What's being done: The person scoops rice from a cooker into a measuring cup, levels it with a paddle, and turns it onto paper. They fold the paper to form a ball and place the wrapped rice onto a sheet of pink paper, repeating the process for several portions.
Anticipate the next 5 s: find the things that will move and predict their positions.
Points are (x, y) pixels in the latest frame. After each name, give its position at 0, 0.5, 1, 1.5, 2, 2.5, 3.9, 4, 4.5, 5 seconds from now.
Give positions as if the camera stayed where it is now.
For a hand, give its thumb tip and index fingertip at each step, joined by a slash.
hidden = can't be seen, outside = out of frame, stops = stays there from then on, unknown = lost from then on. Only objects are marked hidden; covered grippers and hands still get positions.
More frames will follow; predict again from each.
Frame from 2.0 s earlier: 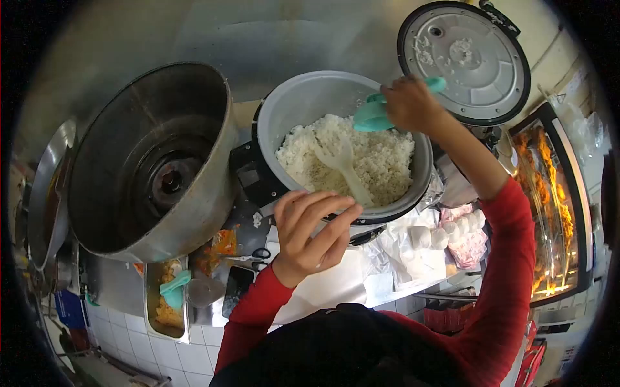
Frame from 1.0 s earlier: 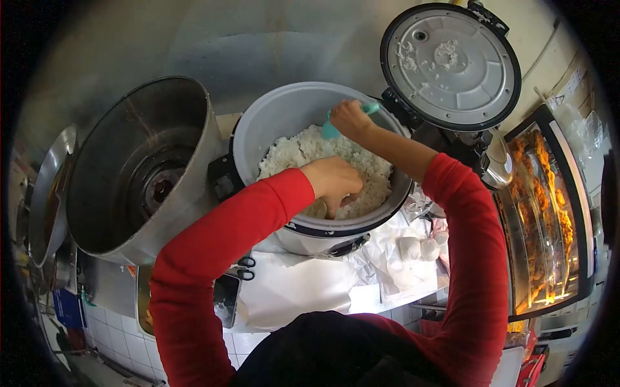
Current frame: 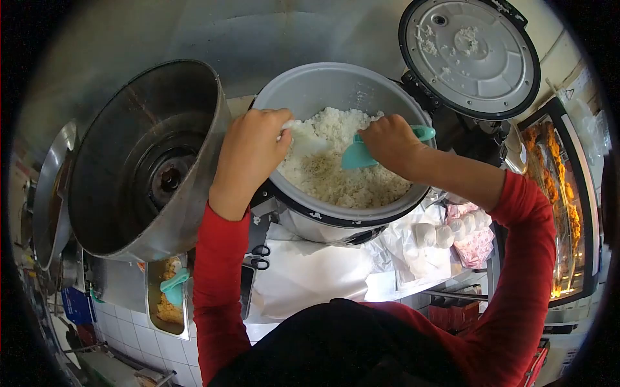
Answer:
teal rice measuring scoop: (361, 156) (334, 170) (350, 172) (324, 146) (301, 173) (327, 183) (328, 102) (299, 96) (274, 103) (298, 96)
white rice paddle: (302, 138) (297, 150) (296, 155) (285, 132) (283, 119) (284, 128) hidden hidden (302, 130) (356, 95)
left hand: (286, 130)/(288, 120) (276, 144)/(277, 136) (270, 153)/(270, 146) (255, 131)/(260, 119) (253, 132)/(256, 122) (266, 148)/(268, 134) (345, 101)/(338, 111) (320, 95)/(310, 94) (291, 113)/(289, 108) (317, 105)/(318, 104)
right hand: (371, 142)/(373, 137) (342, 146)/(358, 148) (363, 160)/(372, 158) (343, 129)/(343, 127) (323, 168)/(323, 167) (349, 177)/(358, 183) (337, 107)/(320, 134) (327, 126)/(314, 149) (315, 141)/(316, 128) (392, 146)/(381, 119)

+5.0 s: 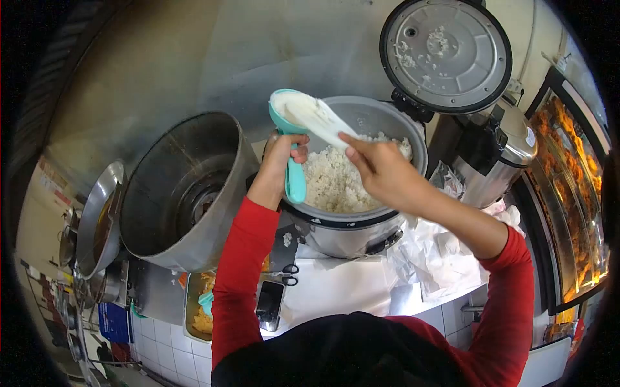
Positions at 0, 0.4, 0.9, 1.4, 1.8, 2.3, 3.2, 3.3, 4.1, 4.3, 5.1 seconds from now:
teal rice measuring scoop: (290, 131) (311, 135) (318, 141) (280, 162) (325, 282) (343, 277) (407, 255) stops
white rice paddle: (325, 121) (338, 115) (342, 109) (359, 148) (370, 178) stops
white paper wrapping a rice portion: (337, 287) (337, 287) (337, 287) (337, 287) (337, 287) (337, 287) (340, 297) (340, 298) (342, 302) (343, 305) (350, 303)
left hand: (303, 135)/(304, 134) (326, 147)/(327, 141) (325, 155)/(326, 149) (300, 172)/(306, 169) (330, 290)/(322, 278) (297, 325)/(294, 319) (310, 319)/(312, 314) (309, 315)/(310, 311) (303, 328)/(306, 322) (306, 306)/(305, 309) (348, 314)/(352, 293)
right hand: (348, 151)/(342, 134) (338, 136)/(337, 124) (343, 123)/(347, 135) (356, 167)/(330, 159) (338, 295)/(326, 299) (366, 297)/(360, 284) (396, 288)/(408, 266) (369, 320)/(371, 289) (383, 313)/(390, 320) (381, 291)/(387, 304) (363, 280)/(357, 273)

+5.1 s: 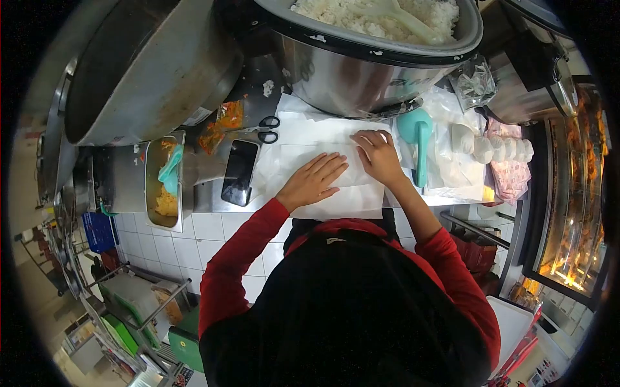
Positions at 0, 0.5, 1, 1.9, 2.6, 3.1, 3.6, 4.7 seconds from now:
white paper wrapping a rice portion: (339, 176) (343, 174) (336, 170) (336, 169) (335, 173) (338, 179) (412, 191) (538, 176)
left hand: (338, 191)/(346, 164) (344, 188)/(347, 158) (319, 162)/(319, 145) (310, 180)/(300, 156) (312, 191)/(310, 168) (319, 190)/(325, 175) (353, 195)/(345, 185) (472, 157)/(480, 136)
right hand: (362, 150)/(356, 139) (351, 144)/(350, 138) (358, 167)/(354, 159) (363, 174)/(361, 164) (354, 180)/(356, 176) (347, 194)/(351, 166) (379, 208)/(371, 186) (527, 177)/(539, 173)

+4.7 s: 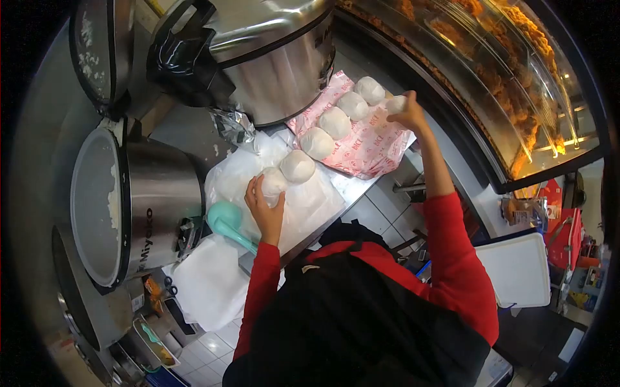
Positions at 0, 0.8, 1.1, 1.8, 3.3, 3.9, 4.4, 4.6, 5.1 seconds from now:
teal rice measuring scoop: (227, 223) (227, 223) (231, 204) (134, 208) (65, 236) (62, 243) (66, 254) (66, 248) (73, 231)
white rice paddle: (124, 209) (124, 209) (124, 209) (124, 209) hidden hidden hidden (41, 225) (64, 230)
left hand: (282, 194)/(263, 176) (214, 275)/(198, 270) (209, 274)/(195, 269) (144, 276)/(119, 274) (87, 299)/(75, 288) (60, 255)/(65, 246) (65, 264)/(66, 260) (66, 257)/(66, 251) (75, 240)/(76, 239)
right hand: (388, 119)/(403, 94) (243, 241)/(236, 211) (246, 216)/(241, 201) (126, 208)/(130, 199) (66, 244)/(65, 260) (65, 256)/(77, 265) (93, 204)/(96, 192) (49, 241)/(51, 229) (69, 247)/(72, 234)

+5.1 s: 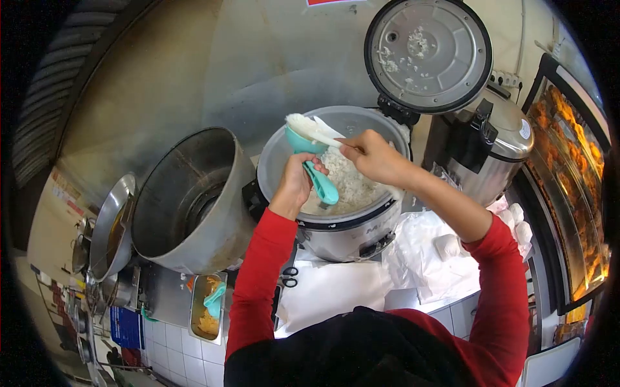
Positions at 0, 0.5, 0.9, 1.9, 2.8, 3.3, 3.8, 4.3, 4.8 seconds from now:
teal rice measuring scoop: (307, 148) (298, 143) (298, 150) (275, 217) (332, 297) (413, 255) (405, 252) stops
white rice paddle: (325, 135) (321, 132) (321, 142) hidden (336, 213) (336, 213) hidden hidden hidden
white paper wrapping a rice portion: (334, 288) (334, 288) (334, 288) (334, 288) (334, 288) (331, 304) (332, 305) (332, 304) (335, 310)
left hand: (312, 156)/(313, 156) (304, 147)/(304, 146) (306, 155)/(306, 154) (276, 226)/(285, 218) (321, 335)/(318, 328) (317, 328)/(316, 328) (314, 322)/(313, 321) (313, 328)/(315, 318) (303, 318)/(304, 317)
right hand: (345, 151)/(342, 148) (345, 162)/(337, 150) (336, 168)/(332, 156) (326, 161)/(344, 158) (355, 304)/(340, 295) (416, 275)/(422, 263) (361, 328)/(355, 318) (362, 304)/(361, 298) (378, 308)/(380, 312)

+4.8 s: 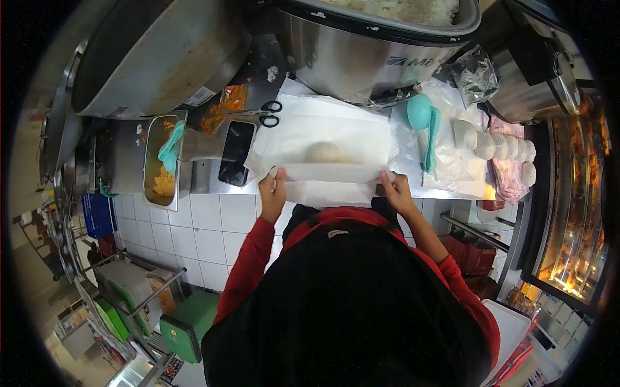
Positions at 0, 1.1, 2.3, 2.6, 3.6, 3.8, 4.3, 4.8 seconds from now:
white paper wrapping a rice portion: (326, 164) (328, 168) (328, 161) (331, 159) (497, 186) (501, 203) (536, 179) (524, 170)
left hand: (283, 170)/(284, 169) (322, 180)/(338, 169) (307, 169)/(301, 168) (306, 180)/(299, 158) (425, 198)/(420, 195) (441, 209)/(438, 204) (447, 157)/(453, 149) (384, 151)/(378, 135)
right hand: (378, 175)/(379, 180) (353, 176)/(349, 169) (345, 167)/(347, 167) (346, 179)/(344, 163) (434, 203)/(424, 164) (444, 219)/(429, 186) (527, 170)/(534, 181) (516, 168)/(530, 170)

